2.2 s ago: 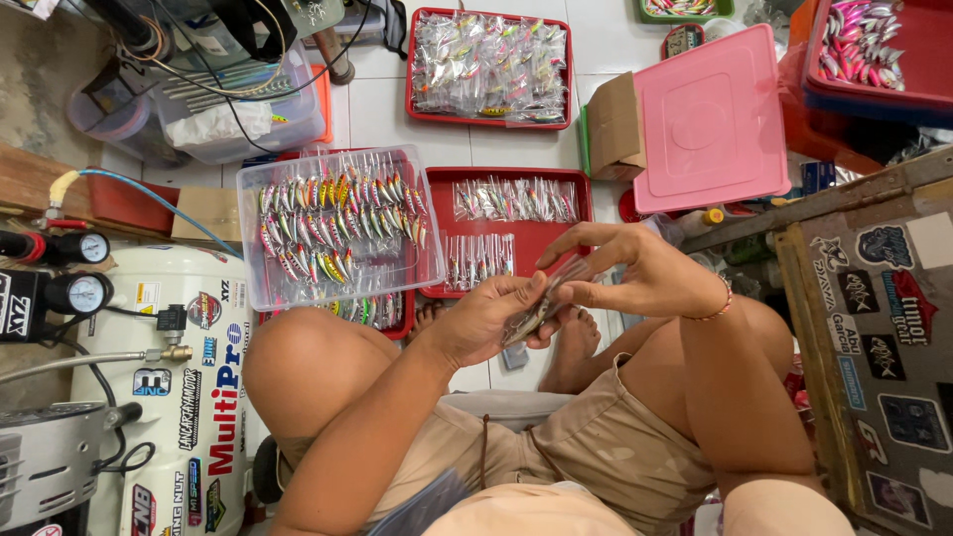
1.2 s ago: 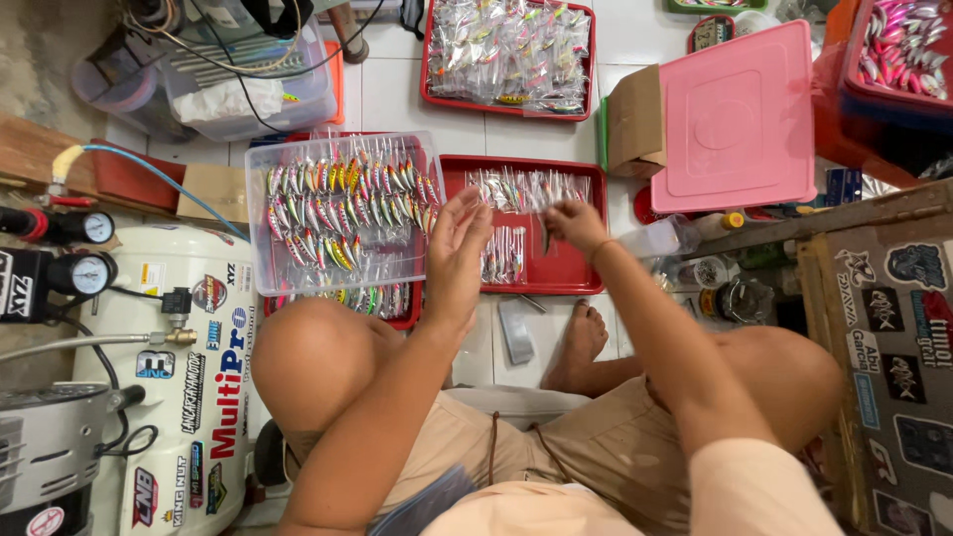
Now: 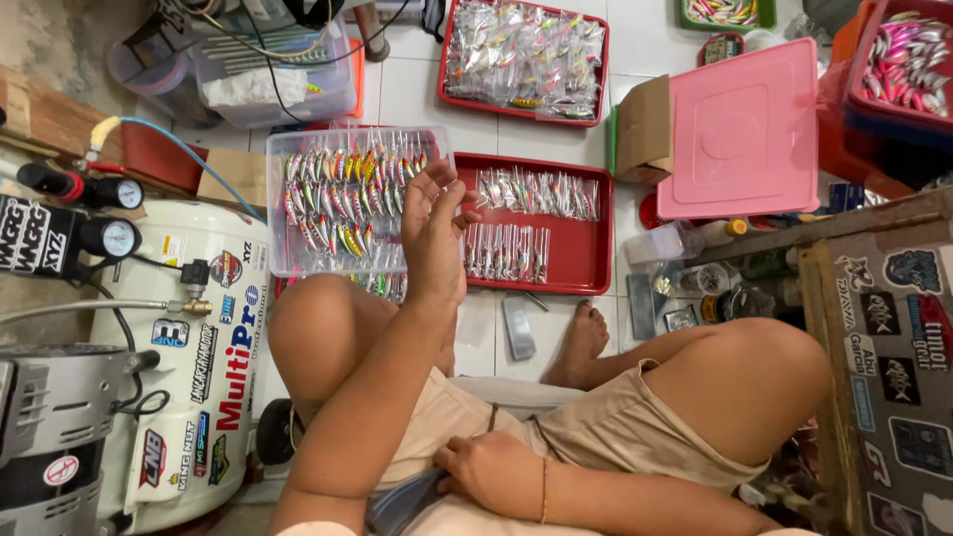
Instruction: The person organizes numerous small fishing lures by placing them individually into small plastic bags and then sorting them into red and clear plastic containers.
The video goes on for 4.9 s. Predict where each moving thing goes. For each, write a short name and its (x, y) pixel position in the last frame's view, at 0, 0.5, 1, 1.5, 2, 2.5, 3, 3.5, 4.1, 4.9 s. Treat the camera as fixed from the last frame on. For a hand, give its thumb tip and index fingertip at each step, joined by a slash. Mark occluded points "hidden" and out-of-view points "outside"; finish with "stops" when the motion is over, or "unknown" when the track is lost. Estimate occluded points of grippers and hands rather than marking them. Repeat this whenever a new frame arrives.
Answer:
stack of small plastic bags: (408, 500) (561, 317) (540, 231) (537, 237) (461, 470) (422, 489) stops
small clear plastic bag: hidden hidden hidden (612, 201) (623, 199) (554, 249) (546, 265) (560, 265) (563, 267) (572, 280)
left hand: (461, 188)/(449, 170) (567, 267)/(587, 317) (518, 213)/(539, 241) (544, 233)/(558, 241) (428, 464)/(436, 473) (561, 209)/(585, 172) (542, 239)/(578, 244) (553, 252)/(576, 234) (569, 258)/(596, 251) (570, 274)/(590, 272)
right hand: (441, 488)/(454, 467) (605, 299)/(585, 283) (531, 284)/(537, 246) (657, 218)/(665, 200) (623, 243)/(614, 230) (535, 282)/(527, 274) (552, 253)/(554, 227) (571, 251)/(580, 243) (573, 244)/(573, 238) (584, 272)/(584, 269)

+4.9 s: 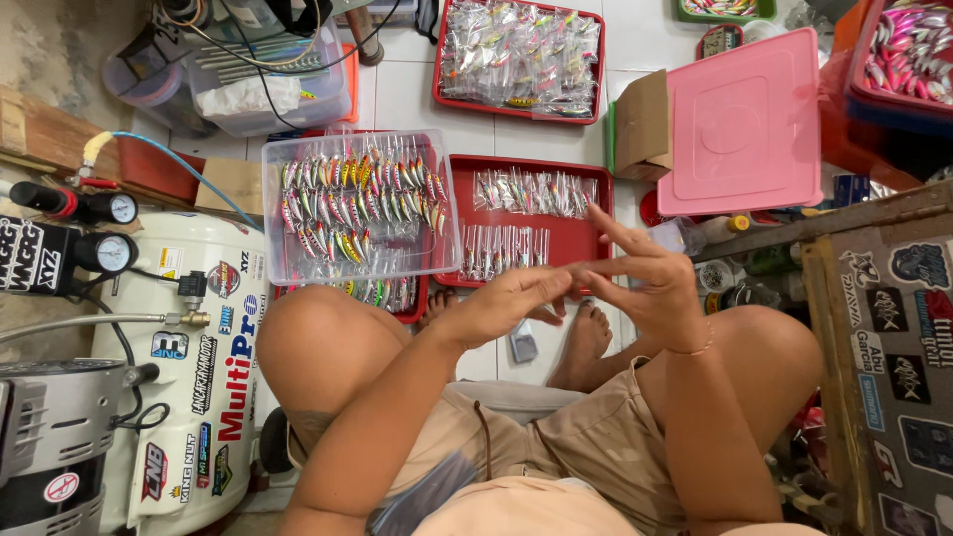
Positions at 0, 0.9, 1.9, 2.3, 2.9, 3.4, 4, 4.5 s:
small clear plastic bag: (567, 283) (495, 245) (369, 346) (520, 301) (571, 257) (588, 271) (580, 274) (573, 275)
small painted fishing lure: hidden hidden (380, 248) (437, 189) (651, 221) (648, 255) (614, 259) (578, 274)
left hand: (565, 277)/(587, 274) (461, 237)/(474, 228) (349, 363)/(428, 374) (507, 294)/(515, 281) (547, 263)/(555, 257) (559, 270)/(571, 267) (557, 268)/(584, 270) (551, 267)/(581, 269)
right hand: (579, 275)/(579, 272) (619, 140)/(603, 159) (388, 252)/(383, 244) (447, 196)/(442, 181) (656, 230)/(667, 208) (651, 274)/(652, 244) (622, 267)/(626, 241) (600, 237)/(602, 213)

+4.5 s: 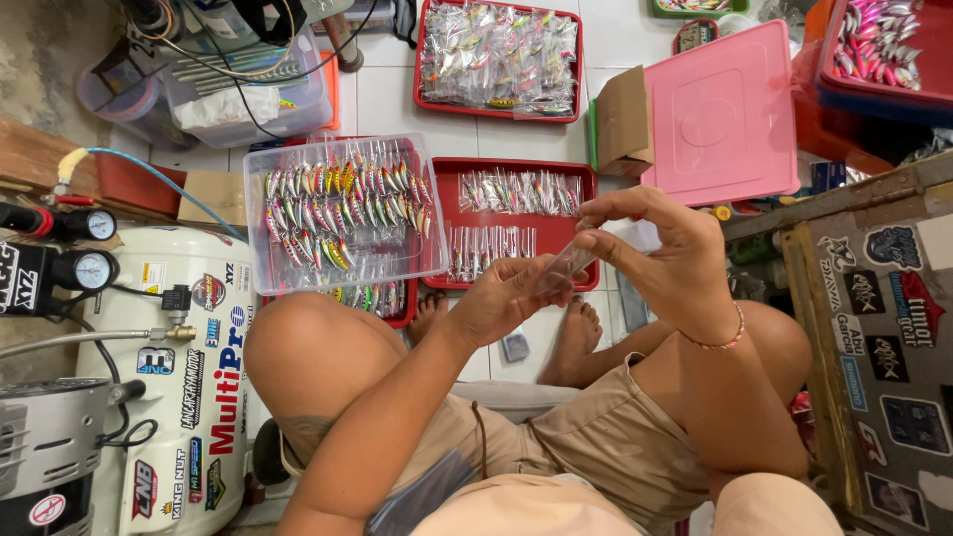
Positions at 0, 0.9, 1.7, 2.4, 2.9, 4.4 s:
stack of small plastic bags: (424, 491) (424, 491) (424, 491) (424, 491) (424, 491) (531, 305)
small clear plastic bag: (558, 272) (543, 272) (558, 250) (580, 160) (549, 259) (551, 252)
small painted fishing lure: (563, 271) (539, 278) (547, 259) (568, 177) (546, 269) hidden
left hand: (537, 265)/(566, 266) (530, 252)/(552, 271) (533, 239)/(560, 234) (504, 231)/(515, 218) (457, 218)/(469, 205) (528, 259)/(568, 285)
right hand: (582, 234)/(582, 210) (565, 260)/(570, 244) (566, 238)/(571, 234) (591, 152)/(583, 149) (550, 255)/(552, 254) (558, 283)/(541, 264)

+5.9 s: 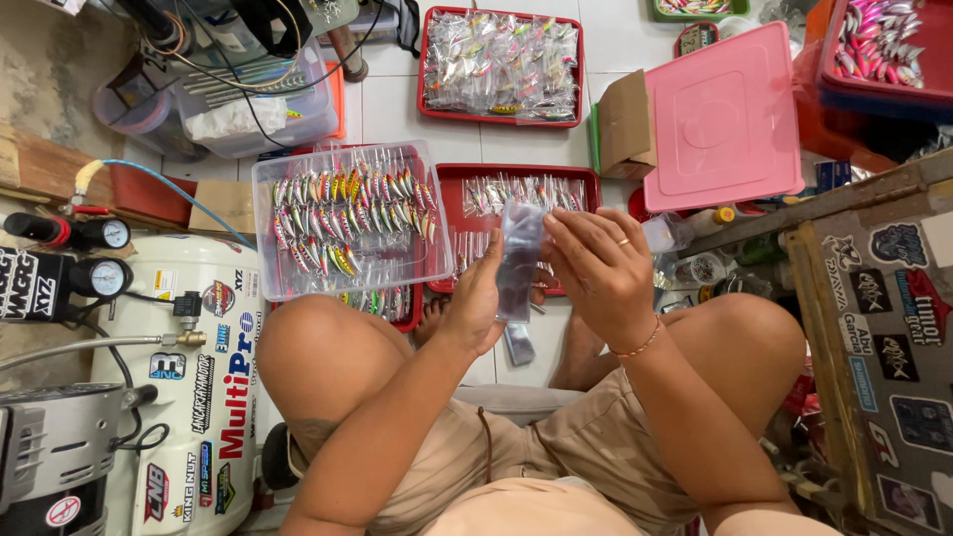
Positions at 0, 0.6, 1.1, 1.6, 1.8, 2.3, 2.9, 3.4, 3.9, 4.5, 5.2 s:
stack of small plastic bags: (518, 261) (514, 271) (465, 469) (438, 489) stops
small clear plastic bag: hidden (598, 200) (573, 222) (540, 262) (566, 237) (534, 256) (533, 254) (529, 259) (543, 274) (549, 289) (557, 271)
left hand: (496, 232)/(541, 250) (529, 262)/(538, 250) (436, 482)/(441, 475) (549, 284)/(522, 221) (562, 227)/(585, 209) (525, 256)/(547, 228) (522, 260)/(546, 236) (518, 258)/(539, 233) (530, 258)/(565, 267) (546, 279)/(558, 306) (545, 268)/(553, 266)
right hand: (546, 239)/(542, 222) (657, 192)/(653, 183) (628, 208)/(627, 190) (570, 239)/(569, 225) (574, 224)/(581, 206) (542, 242)/(542, 225) (543, 250)/(547, 226) (533, 252)/(533, 232) (558, 263)/(559, 262) (541, 298)/(537, 299) (546, 285)/(546, 282)

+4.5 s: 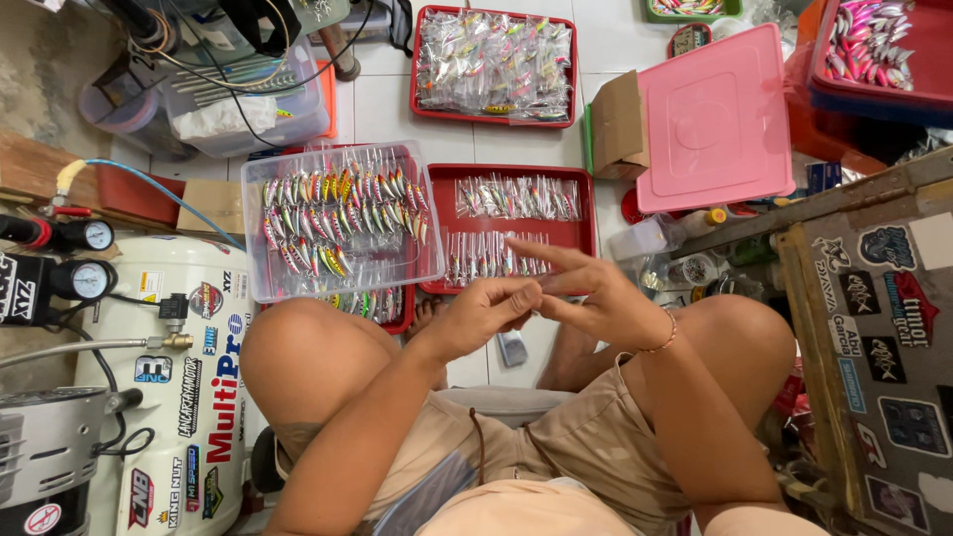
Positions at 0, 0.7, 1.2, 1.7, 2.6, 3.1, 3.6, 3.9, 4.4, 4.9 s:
small clear plastic bag: (538, 293) (545, 276) (520, 404) (441, 434) (619, 244) (591, 240) (563, 240) (547, 240) (542, 257) (546, 242)
red-headed yellow and silver lure: hidden hidden hidden hidden hidden hidden (275, 201) (415, 119) (523, 210) (517, 212)
left hand: (535, 284)/(547, 310) (533, 272)/(542, 270) (498, 381)/(515, 370) (437, 467)/(500, 468) (315, 216)/(314, 211) (347, 247)/(342, 253) (292, 169)/(292, 165) (390, 106)/(368, 83) (502, 220)/(493, 194) (502, 224)/(486, 204)
right hand: (529, 303)/(525, 304) (535, 289)/(535, 286) (677, 190)/(707, 167) (471, 287)/(458, 263) (615, 251)/(629, 223) (576, 252)/(594, 217) (539, 251)/(547, 222) (528, 262)/(538, 228) (524, 284)/(529, 245) (532, 254)/(545, 217)

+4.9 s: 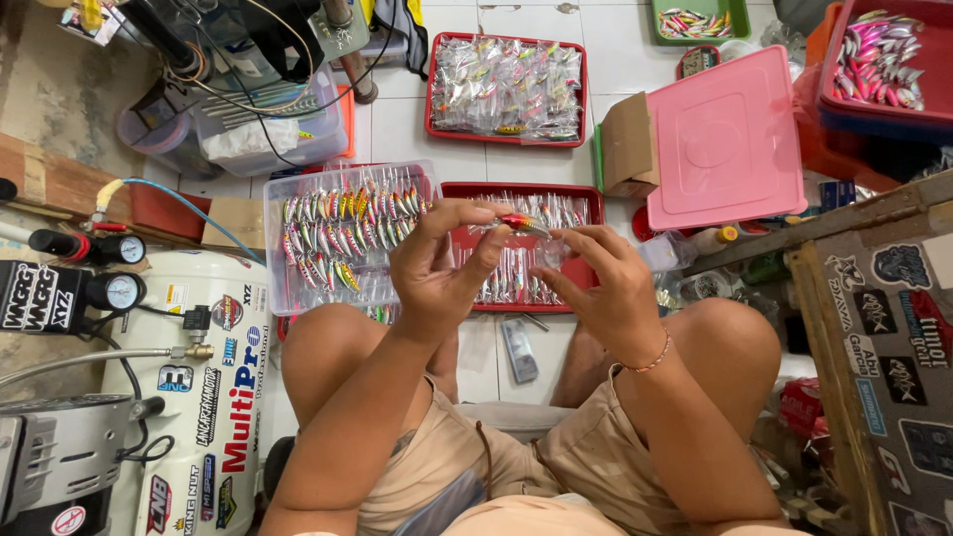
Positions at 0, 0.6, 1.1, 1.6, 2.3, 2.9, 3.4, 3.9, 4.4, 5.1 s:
small clear plastic bag: (552, 255) (551, 258) (552, 257) (552, 258) (564, 248) (568, 273) (574, 269) (599, 260) (598, 262) (601, 268)
red-headed yellow and silver lure: (523, 225) (544, 235) (545, 233) (546, 236) (563, 243) (584, 241) (598, 252) (625, 249) (623, 249) (627, 259)
left hand: (508, 235)/(493, 217) (536, 250)/(526, 236) (537, 247)/(528, 230) (543, 247)/(533, 227) (556, 258)/(519, 201) (559, 268)/(591, 258) (549, 244)/(584, 265) (569, 264)/(580, 251) (573, 263)/(584, 251) (572, 273)/(581, 266)
right hand: (539, 266)/(551, 230) (537, 269)/(553, 237) (533, 272)/(557, 245) (535, 273)/(561, 251) (557, 257)/(568, 246) (620, 224)/(599, 198) (622, 230)/(625, 224) (634, 240)/(630, 225) (634, 242)/(627, 226) (642, 261)/(639, 238)

